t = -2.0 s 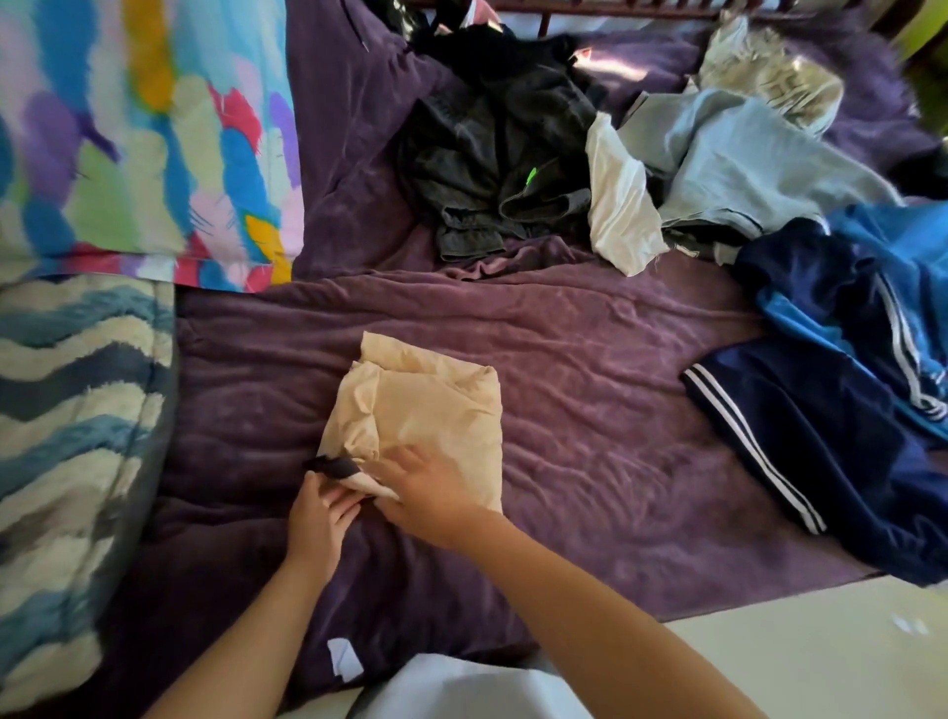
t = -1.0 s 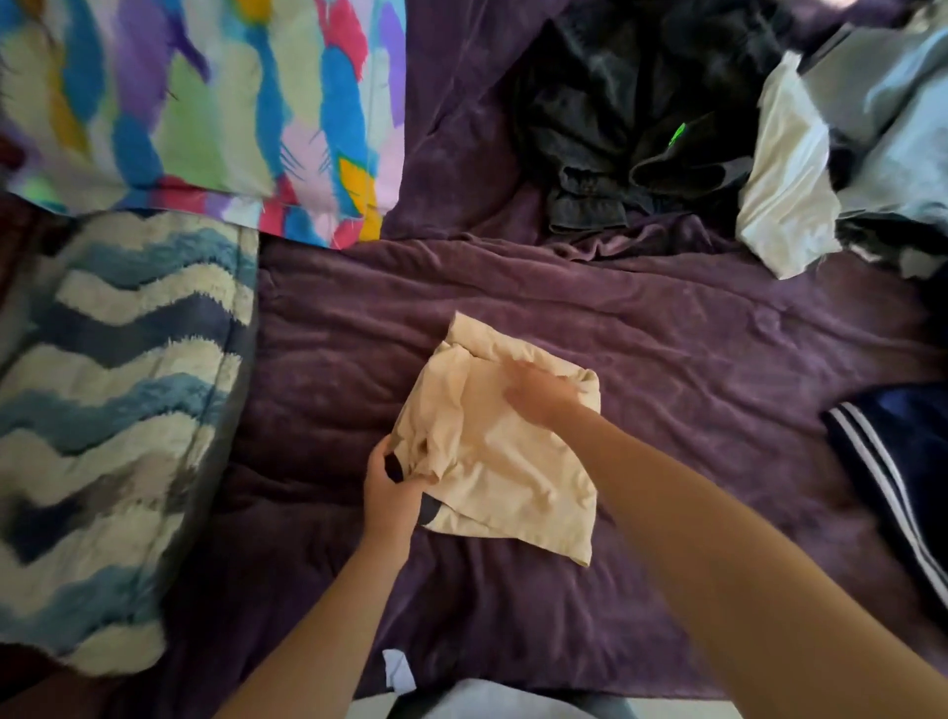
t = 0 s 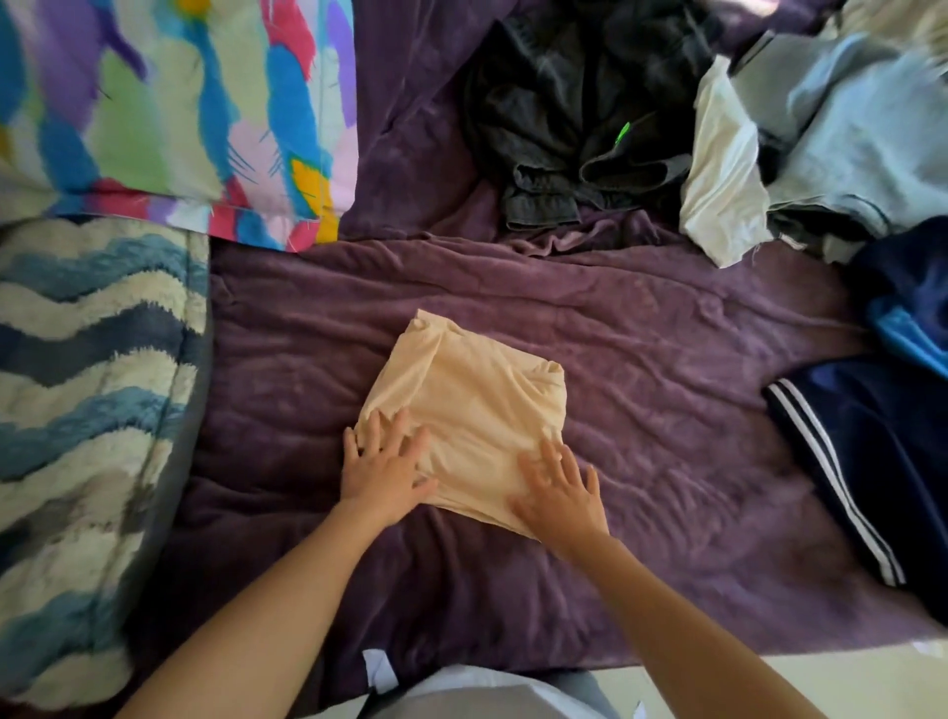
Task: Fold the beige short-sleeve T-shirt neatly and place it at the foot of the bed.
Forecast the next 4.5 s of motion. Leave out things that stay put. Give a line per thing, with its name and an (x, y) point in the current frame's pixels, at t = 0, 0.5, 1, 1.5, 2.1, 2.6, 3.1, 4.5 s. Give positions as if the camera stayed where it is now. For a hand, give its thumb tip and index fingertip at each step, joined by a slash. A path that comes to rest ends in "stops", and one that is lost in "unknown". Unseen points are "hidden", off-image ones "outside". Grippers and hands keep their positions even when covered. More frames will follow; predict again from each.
beige short-sleeve T-shirt: (467, 418) (462, 416) (483, 412) (567, 433) outside outside outside outside
left hand: (438, 471)/(422, 416) (439, 506)/(436, 432) (434, 520)/(435, 434) (497, 419)/(503, 419) outside outside outside outside
right hand: (500, 490)/(519, 449) (493, 584)/(498, 496) (555, 483)/(534, 461) (665, 501)/(655, 460) outside outside outside outside

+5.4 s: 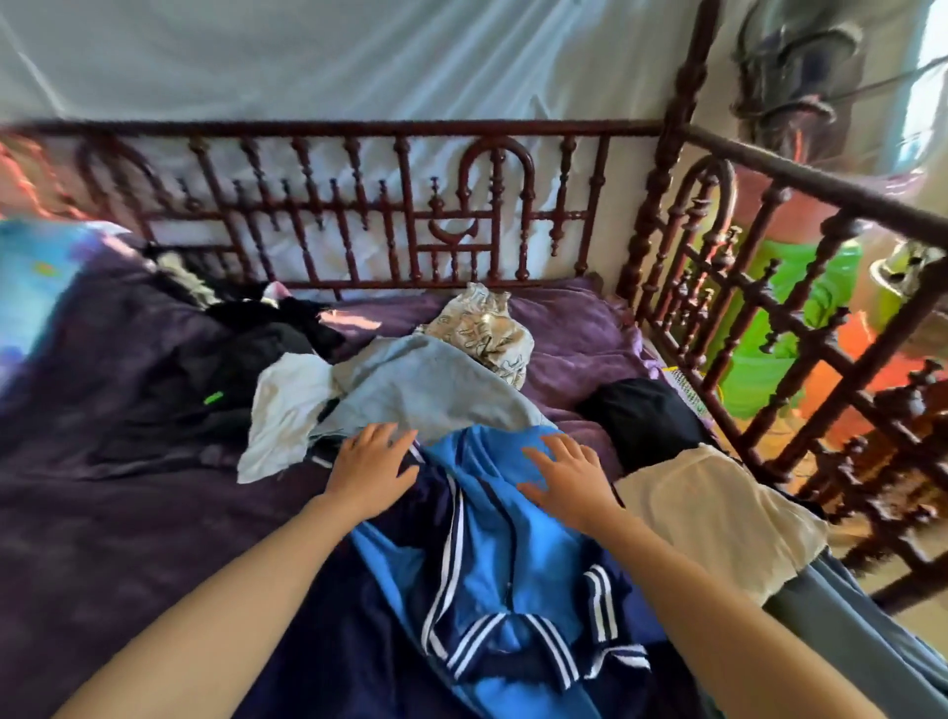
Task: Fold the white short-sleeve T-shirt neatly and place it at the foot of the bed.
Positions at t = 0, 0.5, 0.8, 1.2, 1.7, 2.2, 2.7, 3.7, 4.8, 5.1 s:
white T-shirt with black letter print: (284, 415) (284, 415) (284, 415) (284, 415) (284, 415) (284, 415) (284, 415) (225, 420) outside outside
left hand: (419, 457)/(415, 419) outside outside outside outside outside (107, 485)/(114, 468) (110, 474)/(135, 450) outside outside
right hand: (522, 502)/(535, 497) (107, 657)/(181, 606) outside outside outside outside/(58, 473) (188, 469)/(218, 454) (209, 465)/(212, 452) outside outside

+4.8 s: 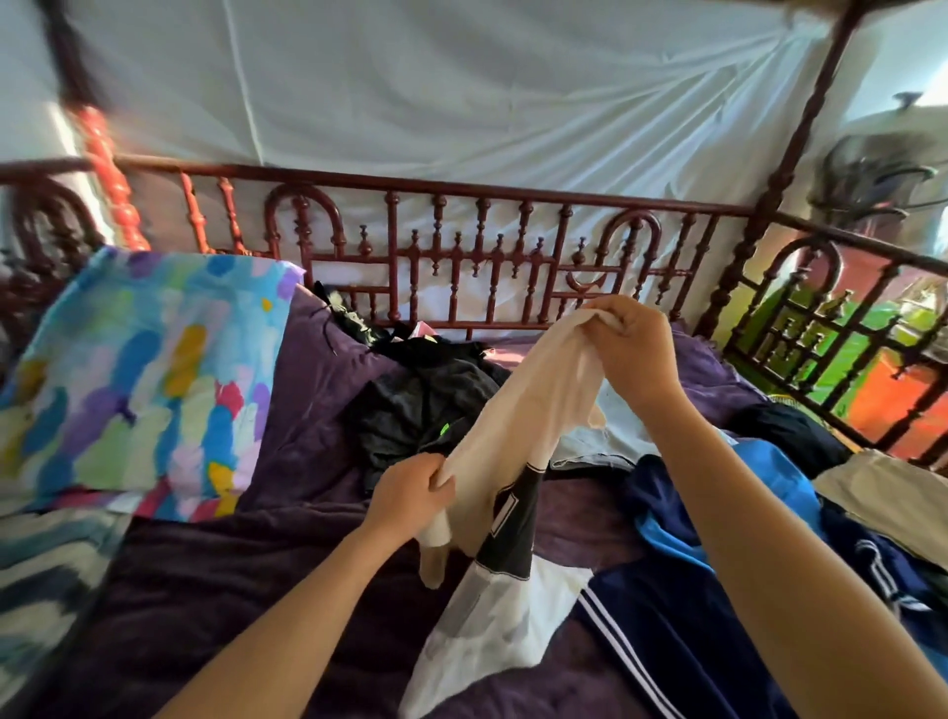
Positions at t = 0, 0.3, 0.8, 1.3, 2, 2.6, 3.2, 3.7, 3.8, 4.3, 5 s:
white T-shirt with black letter print: (504, 482) (493, 501) (434, 404) (422, 555) (428, 570) (485, 481) (494, 454) (459, 451) (448, 488) (435, 509) (438, 534)
left hand: (451, 477)/(438, 493) (391, 467)/(390, 470) (380, 245)/(384, 235) (418, 439)/(426, 436) (451, 475)/(448, 465) (426, 510)/(420, 501) (345, 368)/(352, 383) (283, 232)/(285, 239) (292, 297)/(294, 305) (330, 353)/(329, 357) (382, 637)/(366, 615)
right hand: (589, 313)/(576, 301) (593, 380)/(586, 371) (644, 271)/(642, 283) (524, 465)/(521, 439) (466, 459)/(466, 464) (549, 305)/(547, 311) (667, 298)/(655, 294) (706, 253)/(699, 250) (665, 303)/(656, 304) (582, 364)/(574, 371) (519, 610)/(527, 592)

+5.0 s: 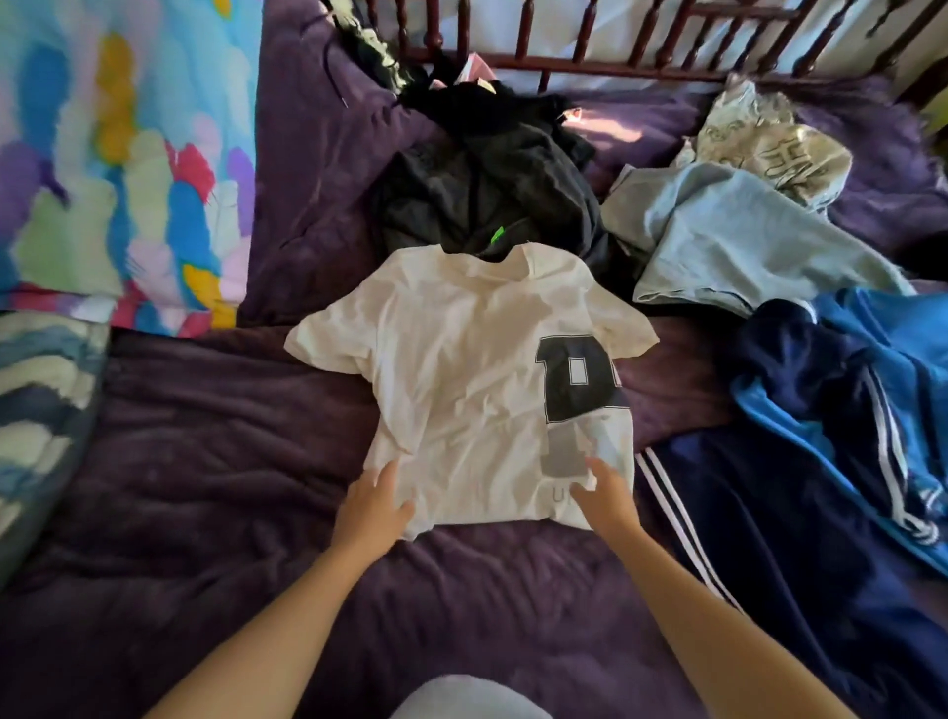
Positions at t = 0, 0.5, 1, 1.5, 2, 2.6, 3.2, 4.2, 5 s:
white T-shirt with black letter print: (481, 385) (484, 389) (493, 399) (486, 419) (488, 416) (490, 459) (487, 519) (495, 491) (492, 452)
left hand: (409, 498)/(392, 468) (385, 522)/(373, 522) (306, 477)/(309, 477) (382, 578)/(352, 559) (347, 585)/(350, 571) (258, 672)/(278, 652) outside (490, 455)/(479, 440) (546, 417)/(539, 397)
right hand: (572, 486)/(583, 462) (610, 519)/(612, 517) (721, 448)/(716, 442) (635, 583)/(647, 560) (664, 558)/(655, 552) (720, 635)/(701, 624) (730, 703)/(718, 681) (649, 414)/(645, 411) (719, 399)/(721, 396)

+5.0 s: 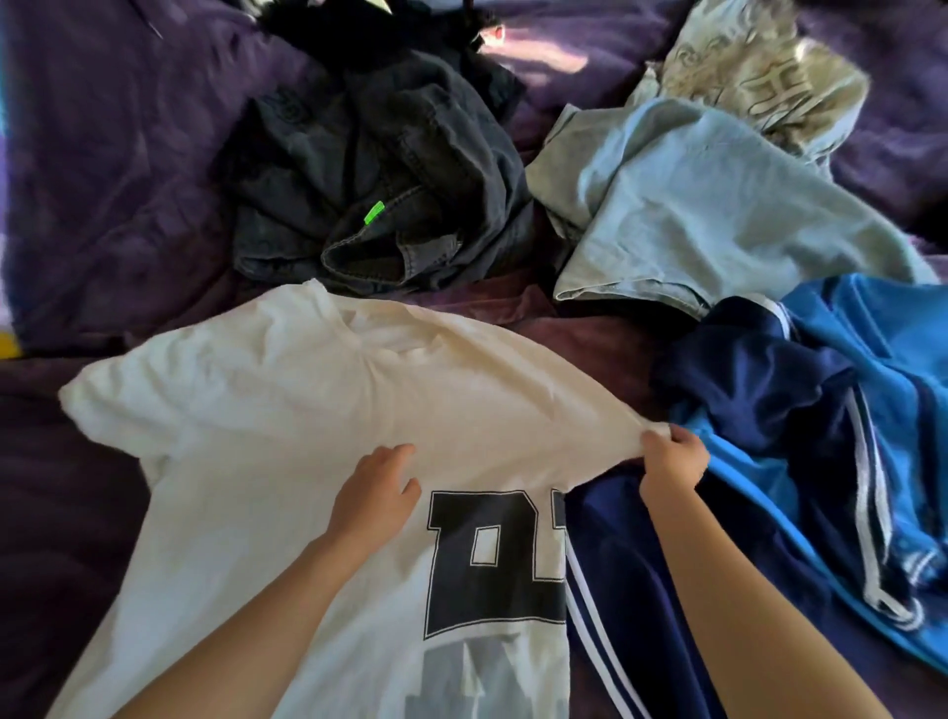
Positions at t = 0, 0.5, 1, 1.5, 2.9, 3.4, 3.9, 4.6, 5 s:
white T-shirt with black letter print: (355, 504) (347, 525) (349, 502) (338, 461) (319, 468) (332, 476) (322, 478) (299, 511) (288, 503)
left hand: (410, 469)/(410, 437) (362, 513)/(358, 485) (307, 414)/(314, 390) (274, 300)/(277, 302) (430, 380)/(439, 338) (374, 381)/(386, 364) (387, 392)/(395, 388) (113, 454)/(107, 461) (123, 391)/(128, 405)
right hand: (651, 433)/(657, 425) (456, 466)/(445, 446) (485, 384)/(475, 384) (464, 317)/(469, 316) (491, 473)/(483, 472) (480, 500)/(504, 452) (486, 493)/(483, 443) (306, 464)/(316, 429) (302, 472)/(300, 420)

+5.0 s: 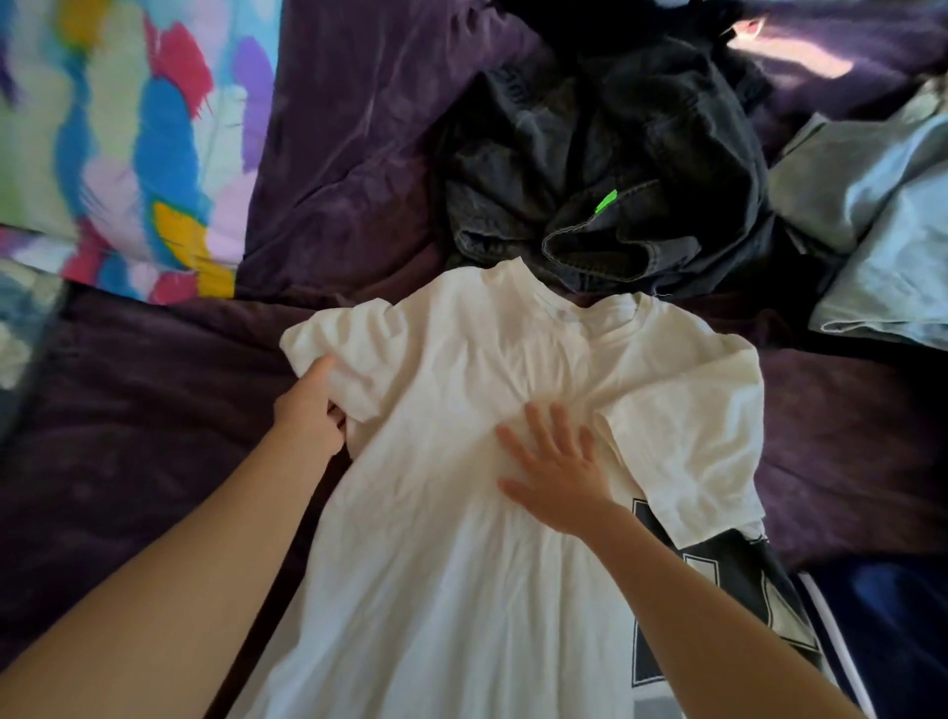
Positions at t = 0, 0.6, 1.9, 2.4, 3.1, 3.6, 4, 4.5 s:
white T-shirt with black letter print: (504, 511) (523, 516) (527, 521) (538, 528) (555, 490) (559, 486) (529, 595) (529, 614)
left hand: (342, 351)/(340, 368) (454, 448)/(477, 446) (423, 490)/(430, 444) (505, 504)/(473, 518) (474, 288)/(444, 267) (464, 259)/(471, 250) (412, 468)/(421, 484) (417, 474)/(423, 457)
right hand: (499, 476)/(499, 417) (498, 477)/(501, 421) (562, 381)/(550, 365) (583, 441)/(563, 434) (684, 312)/(691, 289) (744, 313)/(734, 310) (781, 559)/(780, 550) (728, 515)/(746, 517)

